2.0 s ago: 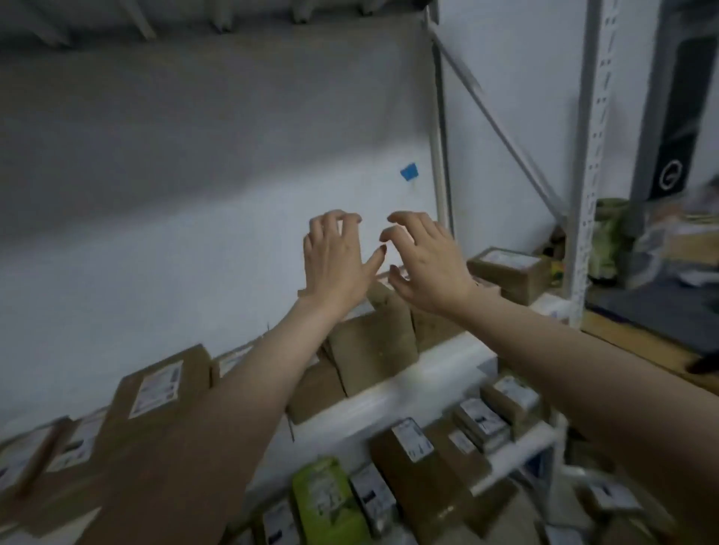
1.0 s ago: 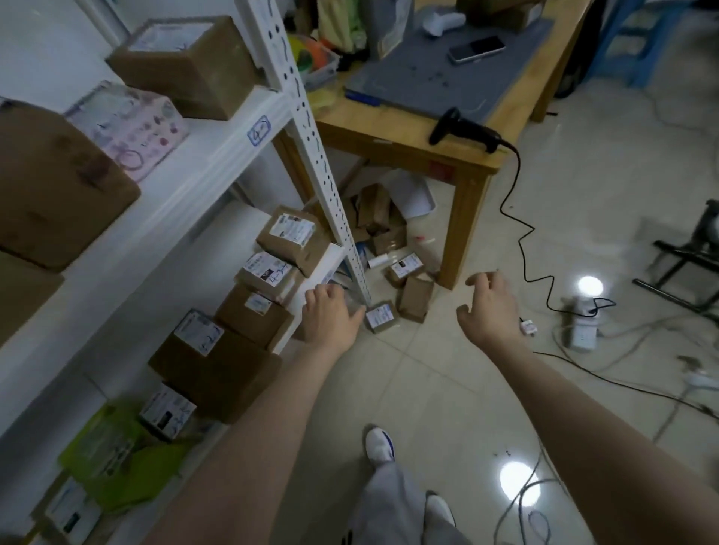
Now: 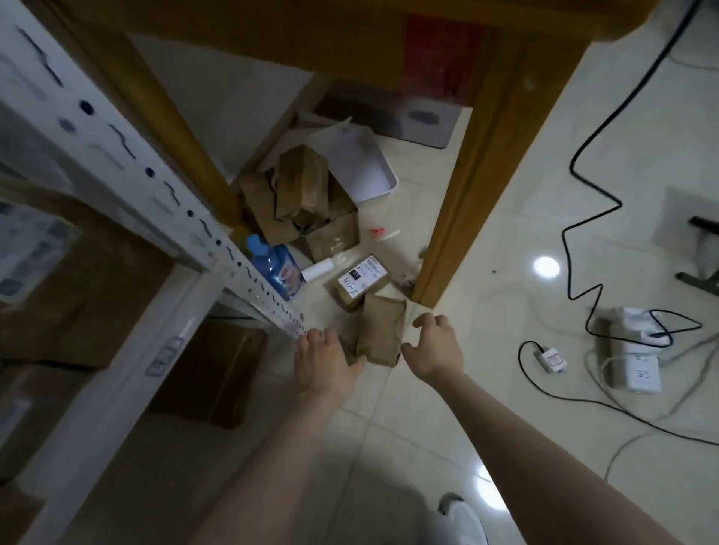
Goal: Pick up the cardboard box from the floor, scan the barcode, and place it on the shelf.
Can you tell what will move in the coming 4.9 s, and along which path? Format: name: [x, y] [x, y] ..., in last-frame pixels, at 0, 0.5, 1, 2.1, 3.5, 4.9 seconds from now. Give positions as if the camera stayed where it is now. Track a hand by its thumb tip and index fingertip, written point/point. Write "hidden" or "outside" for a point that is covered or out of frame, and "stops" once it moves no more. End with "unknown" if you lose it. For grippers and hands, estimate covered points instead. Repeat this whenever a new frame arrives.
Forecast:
cardboard box with white label marked 3-2: [382, 329] [383, 323] [380, 313] hidden hidden hidden
left hand: [364, 353]/[332, 336] [406, 352]/[359, 325] [386, 326]/[363, 326] unknown
right hand: [405, 342]/[418, 320] [412, 336]/[418, 321] [413, 327]/[419, 314] unknown

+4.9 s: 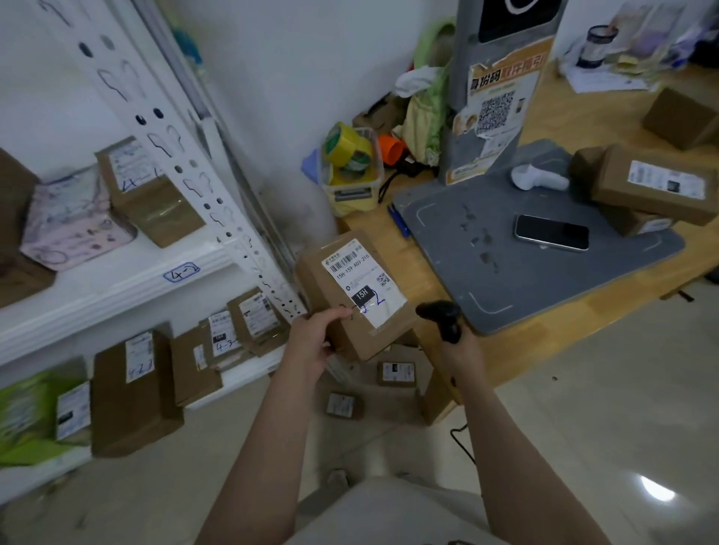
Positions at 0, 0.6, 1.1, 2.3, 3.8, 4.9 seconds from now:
cardboard box with white label marked 3-2: [355, 296] [364, 294] [360, 297] [336, 328] outside hidden
black corded barcode scanner: [443, 318] [412, 280] [402, 285] [446, 321] hidden hidden
left hand: [353, 314]/[342, 307] [370, 313]/[335, 299] [365, 315]/[331, 301] [338, 346]/[317, 337] outside unknown
right hand: [441, 340]/[441, 332] [404, 304]/[407, 299] [395, 309]/[401, 311] [451, 342]/[457, 332] outside unknown

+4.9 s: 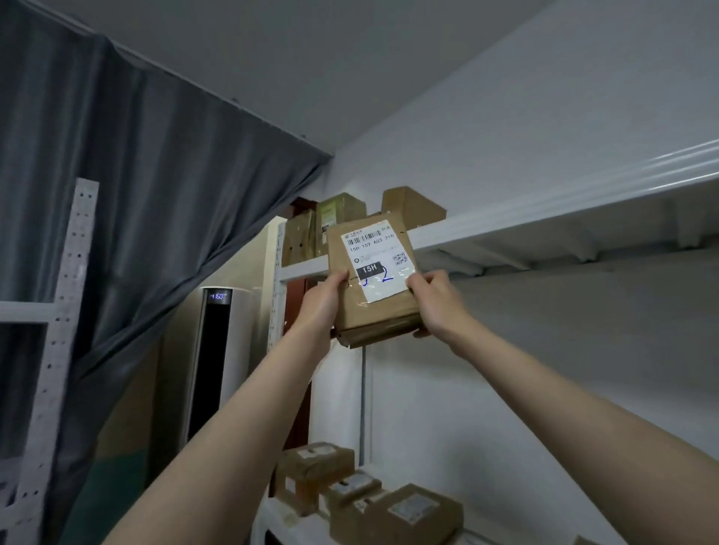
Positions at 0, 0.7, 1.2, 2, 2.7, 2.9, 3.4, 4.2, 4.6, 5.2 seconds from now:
cardboard box with white label marked 3-2: [374, 278] [392, 186] [415, 184] [419, 206] [418, 207] [412, 209] [412, 209] hidden hidden hidden
left hand: [347, 271]/[355, 283] [394, 203]/[388, 191] [418, 205]/[387, 182] [408, 216]/[412, 222] [412, 214]/[414, 228] [412, 218]/[414, 222] [440, 287]/[435, 267] outside unknown
right hand: [408, 273]/[415, 282] [417, 189]/[431, 188] [437, 187]/[454, 185] [446, 208]/[449, 208] [439, 206]/[447, 208] [434, 210]/[441, 201] [445, 285]/[446, 275] outside unknown

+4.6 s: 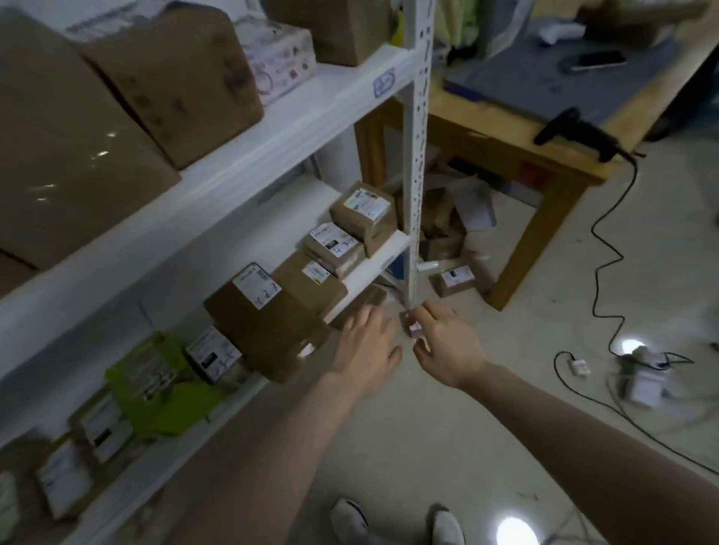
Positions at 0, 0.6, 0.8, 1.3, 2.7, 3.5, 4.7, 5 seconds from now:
small cardboard box with blue-and-white label: [413, 326] [413, 326] [413, 326] [413, 326] [433, 332] [498, 332] [571, 302] [601, 265]
left hand: [401, 338]/[396, 315] [469, 346]/[462, 333] [496, 352]/[487, 340] [504, 375]/[498, 361] [440, 342]/[428, 321] [493, 332]/[488, 326] [567, 302]/[563, 297] [606, 267]/[600, 258]
right hand: [420, 343]/[411, 326] [516, 362]/[519, 344] [543, 367]/[549, 350] [532, 376]/[541, 365] [456, 338]/[461, 338] [498, 344]/[496, 339] [607, 317]/[594, 313] [653, 278]/[635, 277]

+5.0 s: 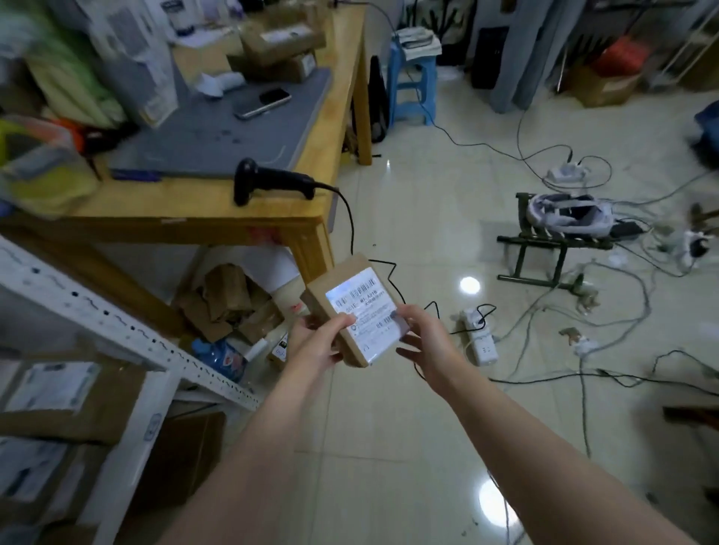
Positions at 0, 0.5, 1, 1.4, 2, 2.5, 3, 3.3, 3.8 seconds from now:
small cardboard box with blue-and-white label: [355, 310] [207, 227] [166, 178] [180, 143] [139, 172] [140, 189] [149, 201] [146, 215] [79, 230]
black corded barcode scanner: [271, 181] [271, 181] [261, 175] [260, 192] [208, 176] [210, 175] [215, 156] [236, 161] [261, 147]
left hand: [351, 321]/[342, 312] [221, 239]/[200, 236] [183, 191]/[154, 213] [195, 150]/[163, 186] [166, 152]/[133, 227] [171, 184]/[139, 238] [173, 206]/[150, 240] [169, 222]/[147, 257] [110, 237]/[92, 263]
right hand: [394, 313]/[384, 313] [304, 237]/[301, 232] [270, 153]/[272, 141] [257, 178]/[261, 176] [221, 179]/[223, 166] [224, 187]/[232, 175] [240, 182]/[238, 173] [260, 179]/[255, 178] [204, 186]/[203, 151]

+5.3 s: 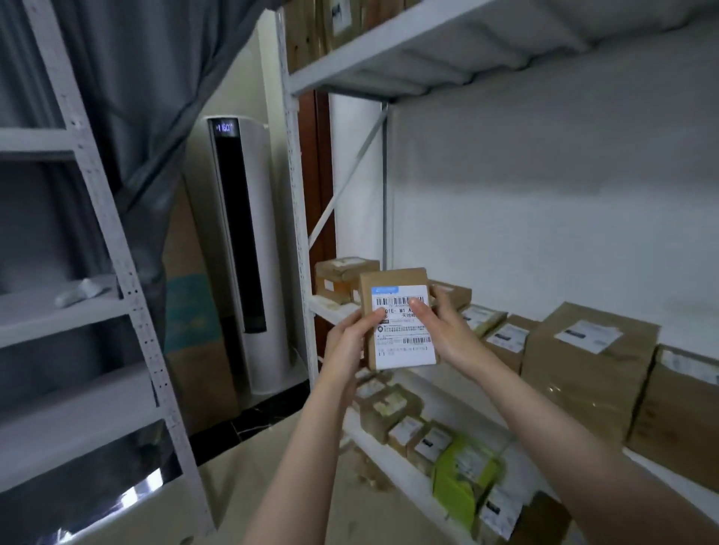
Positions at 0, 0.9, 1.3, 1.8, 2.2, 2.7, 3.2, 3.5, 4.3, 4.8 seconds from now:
small cardboard box with blue-and-white label: [398, 319] outside outside outside outside outside outside outside hidden hidden
left hand: [384, 313]/[387, 312] outside outside outside outside outside outside outside [440, 170]/[441, 178] [370, 434]/[366, 447]
right hand: [408, 292]/[416, 284] outside outside outside outside outside outside outside [455, 184]/[453, 179] [382, 447]/[382, 437]

